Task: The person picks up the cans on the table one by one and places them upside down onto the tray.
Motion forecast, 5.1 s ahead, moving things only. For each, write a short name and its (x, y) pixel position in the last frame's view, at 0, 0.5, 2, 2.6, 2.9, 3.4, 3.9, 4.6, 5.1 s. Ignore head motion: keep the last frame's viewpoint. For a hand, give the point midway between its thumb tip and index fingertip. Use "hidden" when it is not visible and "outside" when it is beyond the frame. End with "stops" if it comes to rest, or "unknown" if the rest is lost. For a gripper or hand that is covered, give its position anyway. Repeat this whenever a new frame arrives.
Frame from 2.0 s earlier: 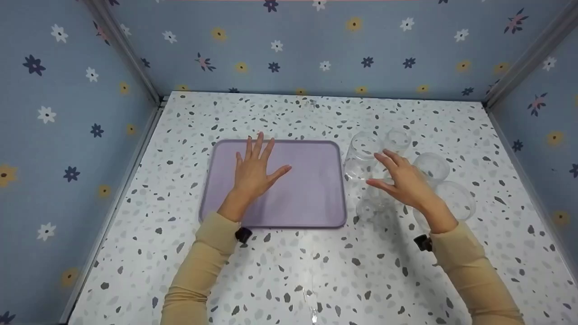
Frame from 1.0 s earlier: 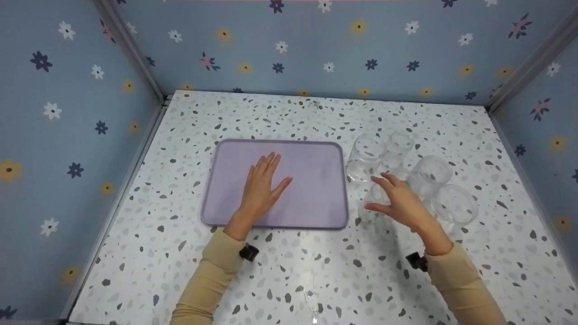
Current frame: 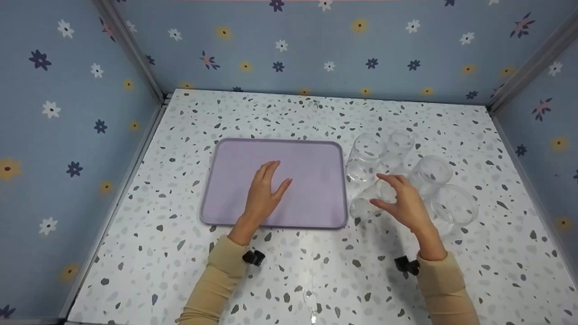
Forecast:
tall slim clear plastic can: (372, 199) (355, 193) (325, 181) (325, 180) (321, 177) (308, 174) (293, 169) (273, 165) (261, 159)
left hand: (279, 166) (281, 165) (299, 170) (298, 167) (295, 166) (283, 163) (275, 155) (261, 149) (252, 143)
right hand: (368, 184) (361, 177) (338, 171) (338, 168) (336, 166) (342, 157) (346, 144) (351, 139) (350, 141)

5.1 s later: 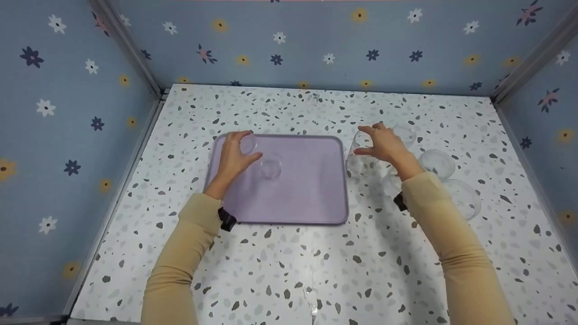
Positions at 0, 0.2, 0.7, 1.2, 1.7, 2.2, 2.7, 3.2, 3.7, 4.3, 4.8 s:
tall slim clear plastic can: (259, 155) (254, 154) (241, 148) (235, 144) (229, 140) (227, 139) stops
tall wide clear plastic can: (364, 153) (364, 153) (364, 153) (364, 153) (364, 153) (364, 153) (364, 153) (364, 153) (363, 150) (359, 144) (346, 138)
left hand: (250, 139) (245, 136) (233, 130) (228, 125) (221, 121) (221, 121) (222, 121) (229, 113) (245, 109) (259, 114) (267, 119)
right hand: (350, 136) (350, 137) (351, 138) (351, 138) (351, 138) (351, 138) (351, 138) (351, 138) (353, 133) (350, 126) (345, 120)

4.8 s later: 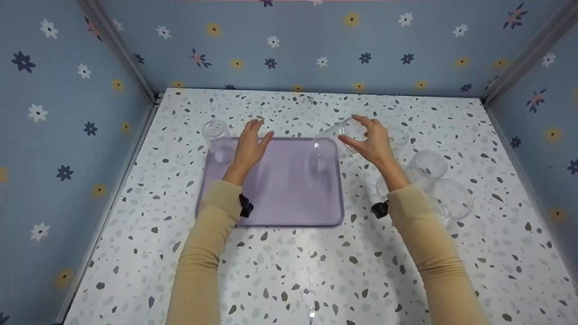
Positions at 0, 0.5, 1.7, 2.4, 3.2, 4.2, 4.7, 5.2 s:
tall wide clear plastic can: (340, 140) (328, 138) (312, 148) (312, 150) (304, 149) (279, 150) (271, 147) (268, 146)
left hand: (261, 122) (270, 125) (283, 132) (283, 137) (278, 133) (267, 125) stops
right hand: (339, 122) (333, 122) (330, 133) (331, 136) (337, 142) (357, 158) (369, 167) (377, 172)

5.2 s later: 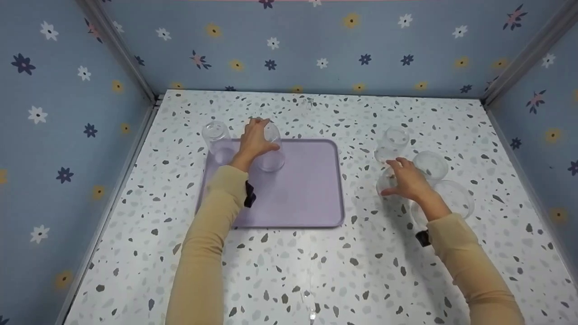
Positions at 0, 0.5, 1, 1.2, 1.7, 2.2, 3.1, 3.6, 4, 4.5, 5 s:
short clear plastic can: (393, 185) (393, 185) (393, 185) (393, 185) (392, 184) (390, 182) (380, 171) (373, 164) (365, 160) (355, 158) (349, 160)
right hand: (378, 173) (384, 176) (384, 175) (383, 176) (381, 175) (381, 173) (369, 165) (365, 158) (359, 154) (353, 153) (347, 157)

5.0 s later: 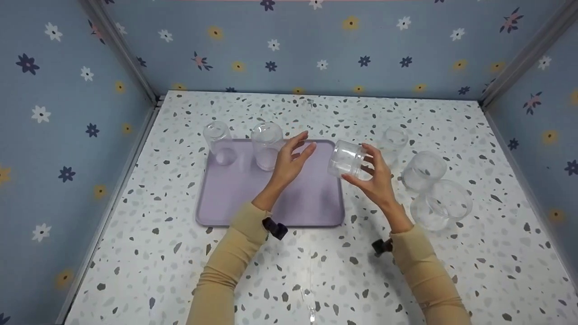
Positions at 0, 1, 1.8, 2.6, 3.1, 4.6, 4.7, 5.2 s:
short clear plastic can: (349, 159) (338, 164) (335, 163) (323, 160) (319, 160) (316, 156) stops
left hand: (305, 134) (322, 152) (321, 150) stops
right hand: (346, 157) (335, 160) (334, 158) (342, 149) (350, 136) (378, 126) stops

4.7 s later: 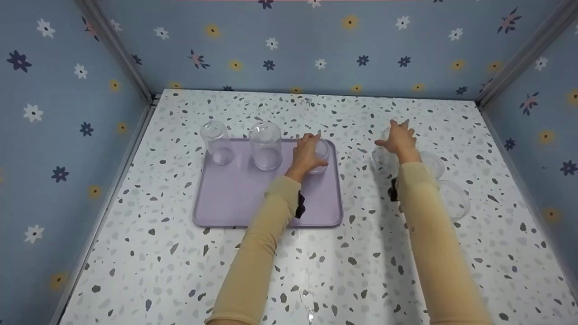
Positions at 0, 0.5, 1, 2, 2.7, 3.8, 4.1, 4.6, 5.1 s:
medium slim clear plastic can: (389, 147) (389, 147) (389, 147) (377, 140) (368, 137) (349, 160) (345, 166) (340, 173) (334, 180)
left hand: (317, 144) (318, 146) (318, 145) (316, 130) (320, 129) (326, 148) (326, 154) (322, 162) (316, 170)
right hand: (377, 126) (377, 129) (376, 131) (373, 121) (366, 121) (353, 144) (351, 150) (347, 158) (345, 165)

